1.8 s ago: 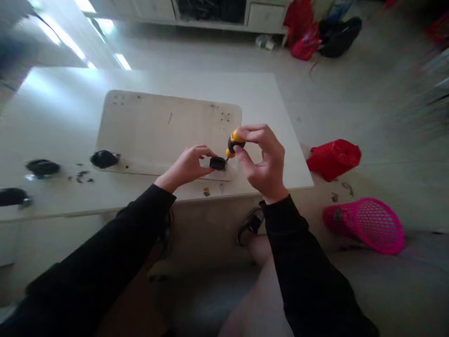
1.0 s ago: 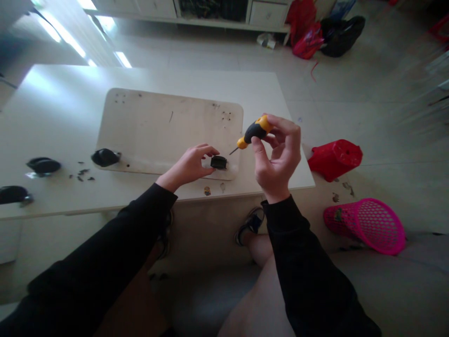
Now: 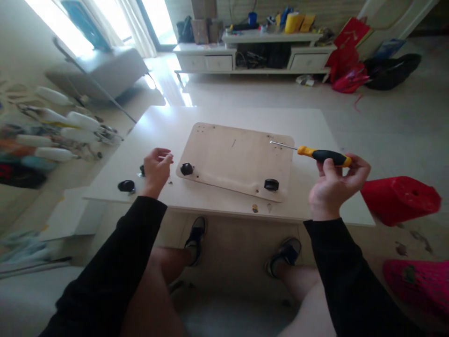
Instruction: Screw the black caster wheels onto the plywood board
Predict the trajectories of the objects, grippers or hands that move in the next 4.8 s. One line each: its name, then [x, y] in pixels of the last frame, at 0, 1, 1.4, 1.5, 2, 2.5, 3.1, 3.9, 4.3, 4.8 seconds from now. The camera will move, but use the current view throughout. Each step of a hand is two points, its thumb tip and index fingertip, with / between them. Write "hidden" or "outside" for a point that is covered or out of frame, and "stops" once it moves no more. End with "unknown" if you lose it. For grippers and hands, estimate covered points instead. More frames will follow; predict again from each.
yellow and black screwdriver: [317, 154] [304, 153] [307, 155] [307, 157] [294, 165] [285, 171] [281, 169] [325, 174] [314, 179] [310, 181]
small dark screw: hidden hidden hidden hidden [240, 173] [240, 180] [242, 183] [280, 188] stops
left hand: [174, 157]/[173, 155] [174, 184]/[174, 184] [187, 172]/[187, 172] [200, 171]/[201, 167] [236, 177]/[242, 163] [236, 182]/[245, 167] [240, 184]/[250, 171] [263, 190]/[265, 179] [265, 188]/[269, 178] [264, 183]/[266, 179]
right hand: [324, 163]/[347, 157] [309, 165]/[333, 156] [315, 164]/[338, 157] [318, 162]/[338, 155] [308, 164]/[323, 155] [295, 170]/[310, 159] [288, 173]/[309, 156] [329, 173]/[360, 157] [313, 182]/[338, 165] [309, 185]/[333, 169]

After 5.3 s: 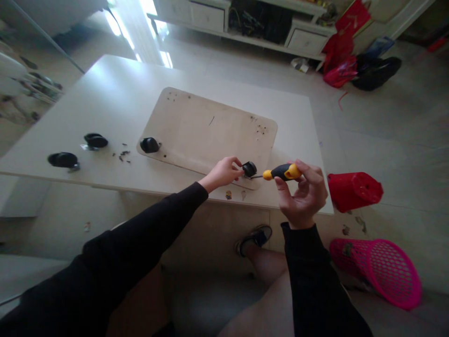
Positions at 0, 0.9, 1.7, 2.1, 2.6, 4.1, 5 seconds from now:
yellow and black screwdriver: [276, 172] [272, 172] [266, 175] stops
small dark screw: [250, 178] [249, 179] [246, 181] [245, 180] [240, 178] hidden hidden
left hand: [243, 173]/[242, 169] [245, 174]/[245, 169] [243, 173]/[243, 164] [243, 168]/[245, 160] [242, 162]/[245, 156] stops
right hand: [272, 182]/[293, 164] [273, 179]/[286, 162] [273, 175]/[277, 166] [272, 174]/[280, 170] [276, 179]/[282, 174] stops

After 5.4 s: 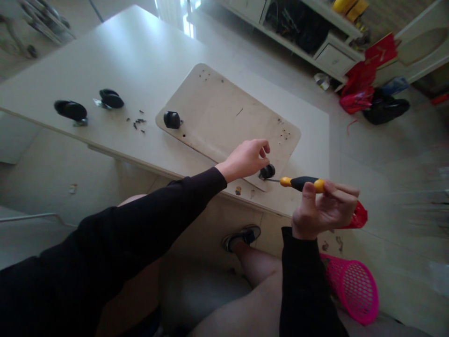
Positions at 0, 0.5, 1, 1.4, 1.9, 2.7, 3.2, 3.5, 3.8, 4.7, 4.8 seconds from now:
yellow and black screwdriver: [295, 183] [295, 183] [294, 183] [293, 181] [294, 180] [309, 181] [307, 179] [307, 179] [306, 180] [292, 180] [292, 180]
left hand: [264, 160]/[268, 157] [263, 160]/[269, 157] [263, 161]/[268, 157] [263, 160]/[268, 157] [263, 160]/[268, 157] [261, 166]/[264, 164] [250, 189]/[264, 182] [248, 187]/[262, 180] stops
right hand: [304, 184]/[320, 185] [308, 186]/[321, 188] [303, 184]/[316, 188] [307, 186]/[317, 186] [294, 188]/[319, 183] [317, 183]/[345, 182] [311, 183]/[340, 180] [313, 184]/[338, 182] [313, 183]/[339, 182] [299, 185]/[316, 182] [297, 185]/[314, 184]

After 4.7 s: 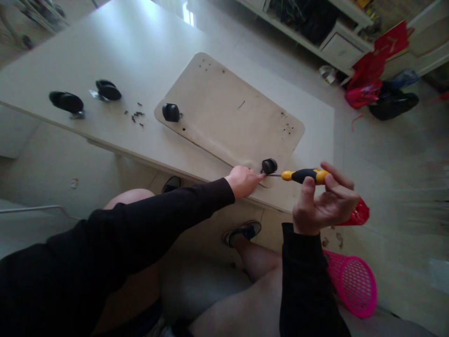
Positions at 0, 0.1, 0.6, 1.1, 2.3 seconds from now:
yellow and black screwdriver: [296, 176] [296, 176] [295, 175] [296, 175] [304, 181]
left hand: [252, 182]/[264, 175] [252, 182]/[264, 175] [252, 183]/[263, 175] [252, 182]/[263, 175] [244, 191]/[246, 189]
right hand: [303, 181]/[321, 178] [301, 181]/[319, 180] [307, 182]/[316, 180] [303, 182]/[320, 180] [320, 173]/[336, 173]

